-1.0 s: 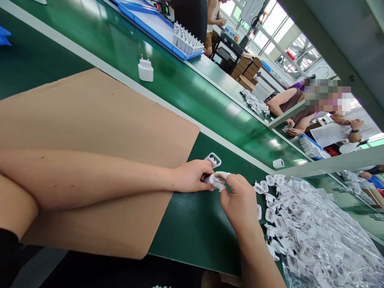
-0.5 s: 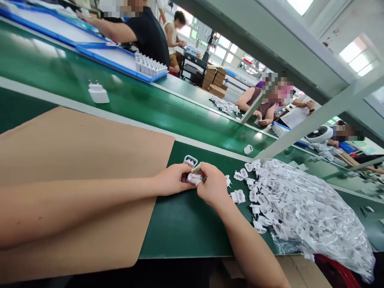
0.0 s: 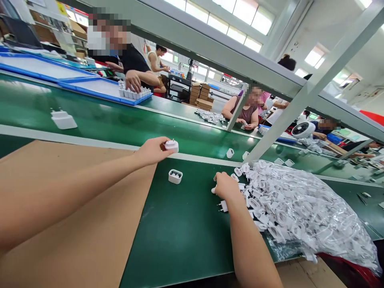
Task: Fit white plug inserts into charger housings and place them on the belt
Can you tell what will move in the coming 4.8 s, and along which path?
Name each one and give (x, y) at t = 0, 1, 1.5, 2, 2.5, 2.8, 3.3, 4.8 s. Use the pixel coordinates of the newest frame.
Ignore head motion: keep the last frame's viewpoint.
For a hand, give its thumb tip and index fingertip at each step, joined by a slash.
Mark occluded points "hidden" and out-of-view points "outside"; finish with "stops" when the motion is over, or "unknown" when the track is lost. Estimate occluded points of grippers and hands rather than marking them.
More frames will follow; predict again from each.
white charger housing: (172, 147) (96, 127) stops
white charger housing: (175, 177) (175, 183) (174, 185) (164, 184) (157, 183) (164, 186) (165, 139) (19, 106)
white charger housing: (230, 153) (230, 153) (230, 153) (230, 153) (230, 153) (230, 153) (230, 153) (177, 186)
white two-pin plug insert: (172, 143) (94, 121) stops
white two-pin plug insert: hidden (174, 174) (169, 171) (148, 178) (145, 178) (158, 181) (166, 135) (13, 99)
left hand: (176, 152)/(172, 147) (180, 191)/(181, 182) (179, 193)/(183, 187) (182, 195)/(180, 189) (181, 195)/(177, 190) (182, 194)/(175, 192) (168, 143)/(165, 139) (177, 193)/(184, 184)
right hand: (217, 188)/(215, 182) (195, 181)/(195, 171) (188, 184)/(193, 169) (185, 186)/(179, 179) (188, 186)/(179, 184) (189, 190)/(181, 186) (225, 178)/(229, 172) (192, 171)/(195, 170)

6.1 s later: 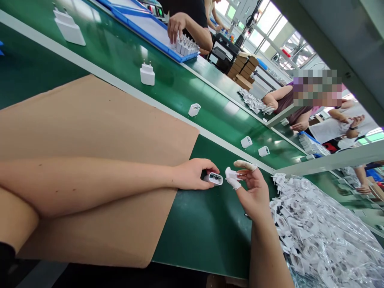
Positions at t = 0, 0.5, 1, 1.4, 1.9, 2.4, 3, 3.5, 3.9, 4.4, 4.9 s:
white charger housing: (214, 179) (210, 179) (230, 201) (237, 129) (231, 108) stops
white charger housing: (194, 110) (194, 110) (194, 110) (194, 110) hidden hidden hidden (253, 186) (223, 194) (214, 186) (210, 185)
white charger housing: (247, 142) (247, 142) (247, 142) (247, 142) (247, 142) (221, 121) (235, 140) (250, 184) hidden hidden hidden
white charger housing: (264, 151) (264, 151) (264, 151) (264, 151) (264, 151) (264, 151) (250, 141) (256, 174) (246, 169) (238, 164) (238, 164)
white two-pin plug insert: (230, 174) (216, 181) (242, 209) (246, 126) (238, 101) stops
white two-pin plug insert: hidden hidden hidden hidden (251, 170) (248, 171) (249, 172) (261, 174) (240, 172) (223, 181) (224, 180)
left hand: (213, 185)/(219, 178) (214, 186)/(212, 180) (217, 188)/(212, 182) (220, 131)/(221, 126) (177, 91)/(168, 75) (215, 123)/(208, 110) (233, 146)/(230, 138) (233, 191)/(252, 165) (214, 198)/(227, 167) (210, 190)/(213, 181) (209, 193)/(218, 175)
right hand: (229, 177)/(233, 166) (226, 183)/(215, 175) (224, 186)/(217, 180) (249, 172)/(256, 165) (250, 177)/(246, 172) (246, 177)/(244, 172) (247, 179)/(244, 173) (258, 176)/(259, 172) (240, 176)/(241, 163) (227, 181)/(223, 172) (227, 181)/(225, 171)

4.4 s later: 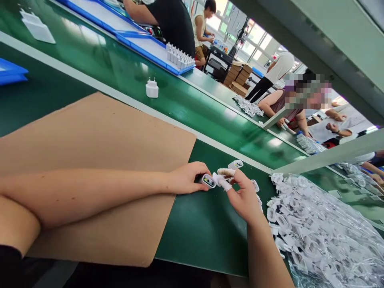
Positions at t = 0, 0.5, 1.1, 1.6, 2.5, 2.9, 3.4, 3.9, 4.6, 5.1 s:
white charger housing: (208, 182) (199, 179) (194, 176) (207, 186) (221, 129) (177, 106) stops
white charger housing: hidden hidden (237, 176) (237, 176) (237, 176) (236, 176) (219, 185) (215, 180) (225, 191) (225, 137)
white two-pin plug insert: (218, 179) (213, 176) (197, 176) (212, 186) (189, 126) (178, 98) stops
white two-pin plug insert: hidden hidden hidden hidden (301, 196) hidden (281, 203) (223, 178) (243, 197) (234, 135)
left hand: (208, 189)/(211, 181) (207, 192)/(215, 175) (209, 189)/(204, 180) (210, 187)/(204, 182) (217, 135)/(213, 126) (235, 183)/(227, 179) (216, 190)/(214, 182) (215, 189)/(213, 183) (216, 192)/(211, 185) (213, 138)/(210, 133)
right hand: (223, 180)/(219, 171) (222, 180)/(221, 170) (222, 184)/(210, 178) (218, 185)/(210, 184) (251, 175)/(250, 171) (257, 173)/(254, 165) (231, 180)/(232, 171) (228, 186)/(219, 178) (224, 189)/(215, 183) (258, 207)/(252, 193)

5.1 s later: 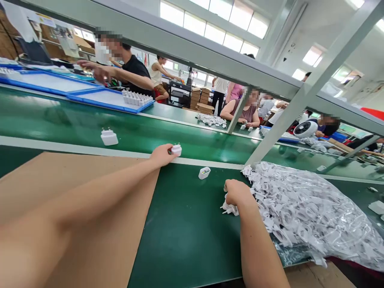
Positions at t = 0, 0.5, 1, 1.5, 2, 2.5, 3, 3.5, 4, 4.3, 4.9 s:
white charger housing: (176, 150) (68, 135) stops
white charger housing: (204, 173) (204, 173) (191, 188) (183, 195) (179, 194) (177, 193) (171, 191) (168, 191) (175, 172) (170, 147) (152, 145)
white charger housing: hidden hidden (239, 155) (239, 155) (239, 155) (239, 155) (239, 155) (239, 155) (239, 155) (239, 155) (190, 149)
white two-pin plug insert: (177, 147) (64, 130) stops
white two-pin plug insert: hidden (225, 191) (225, 181) (166, 179) (155, 185) (166, 182) (155, 187) (157, 188) (174, 168) (171, 143) (153, 140)
white two-pin plug insert: hidden hidden hidden hidden hidden hidden hidden hidden hidden (214, 188) (208, 175)
left hand: (178, 156)/(175, 152) (201, 169)/(199, 155) (196, 192)/(196, 187) (187, 204)/(189, 192) (185, 200)/(187, 195) (186, 204)/(188, 188) (183, 198)/(184, 195) (183, 198)/(181, 198) (183, 176)/(185, 170) (174, 150)/(173, 144) (197, 155)/(193, 148)
right hand: (233, 202)/(226, 191) (227, 193)/(221, 187) (218, 180)/(215, 169) (191, 181)/(198, 175) (185, 188)/(187, 182) (189, 185)/(194, 181) (190, 188)/(181, 185) (192, 189)/(181, 189) (209, 193)/(208, 177) (219, 189)/(211, 185) (204, 175)/(206, 173)

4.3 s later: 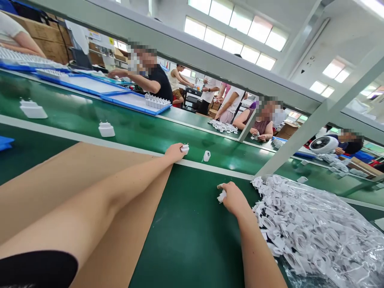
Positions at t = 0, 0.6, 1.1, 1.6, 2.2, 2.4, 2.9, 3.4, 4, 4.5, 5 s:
white charger housing: (184, 150) (51, 118) stops
white charger housing: (206, 156) (204, 154) (187, 197) (177, 189) (171, 191) (170, 192) (166, 192) (160, 190) (172, 195) (170, 211) (178, 207)
white two-pin plug insert: (185, 146) (170, 142) (170, 142) (170, 142) (170, 142) (170, 142) (170, 142) (170, 142) (170, 142) (170, 142) hidden
white two-pin plug insert: (222, 196) (221, 183) (200, 186) (184, 186) (178, 186) (173, 186) (171, 189) (169, 190) (186, 194) (187, 198) (191, 199)
left hand: (186, 153)/(185, 147) (208, 160)/(204, 153) (193, 209)/(200, 186) (194, 203)/(194, 195) (193, 210)/(195, 191) (189, 209)/(201, 192) (190, 205)/(194, 196) (194, 204)/(190, 200) (196, 204)/(190, 200) (194, 203)/(200, 189) (194, 203)/(198, 196)
right hand: (227, 197)/(219, 192) (214, 181)/(216, 180) (204, 186)/(204, 183) (197, 190)/(199, 181) (196, 189)/(198, 186) (197, 188)/(198, 187) (198, 197)/(196, 187) (200, 195)/(191, 190) (202, 198)/(194, 195) (199, 198)/(196, 187) (246, 246)/(272, 243)

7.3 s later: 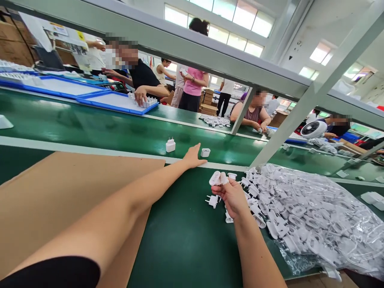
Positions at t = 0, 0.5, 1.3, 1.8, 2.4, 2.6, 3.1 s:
white charger housing: (205, 152) (197, 173) (191, 195) (190, 195) (189, 195) (190, 193) (177, 152)
white two-pin plug insert: (215, 178) (212, 181) (197, 191) (190, 192) (193, 192) (194, 190) (178, 148)
left hand: (204, 159)/(202, 145) (194, 176)/(194, 171) (192, 201)/(194, 195) (192, 200)/(194, 197) (191, 201)/(194, 199) (191, 201)/(194, 197) (178, 156)/(177, 153)
right hand: (217, 174)/(215, 179) (210, 180)/(212, 174) (196, 191)/(198, 185) (198, 190)/(190, 186) (204, 189)/(196, 193) (201, 188)/(194, 191) (214, 202)/(209, 198)

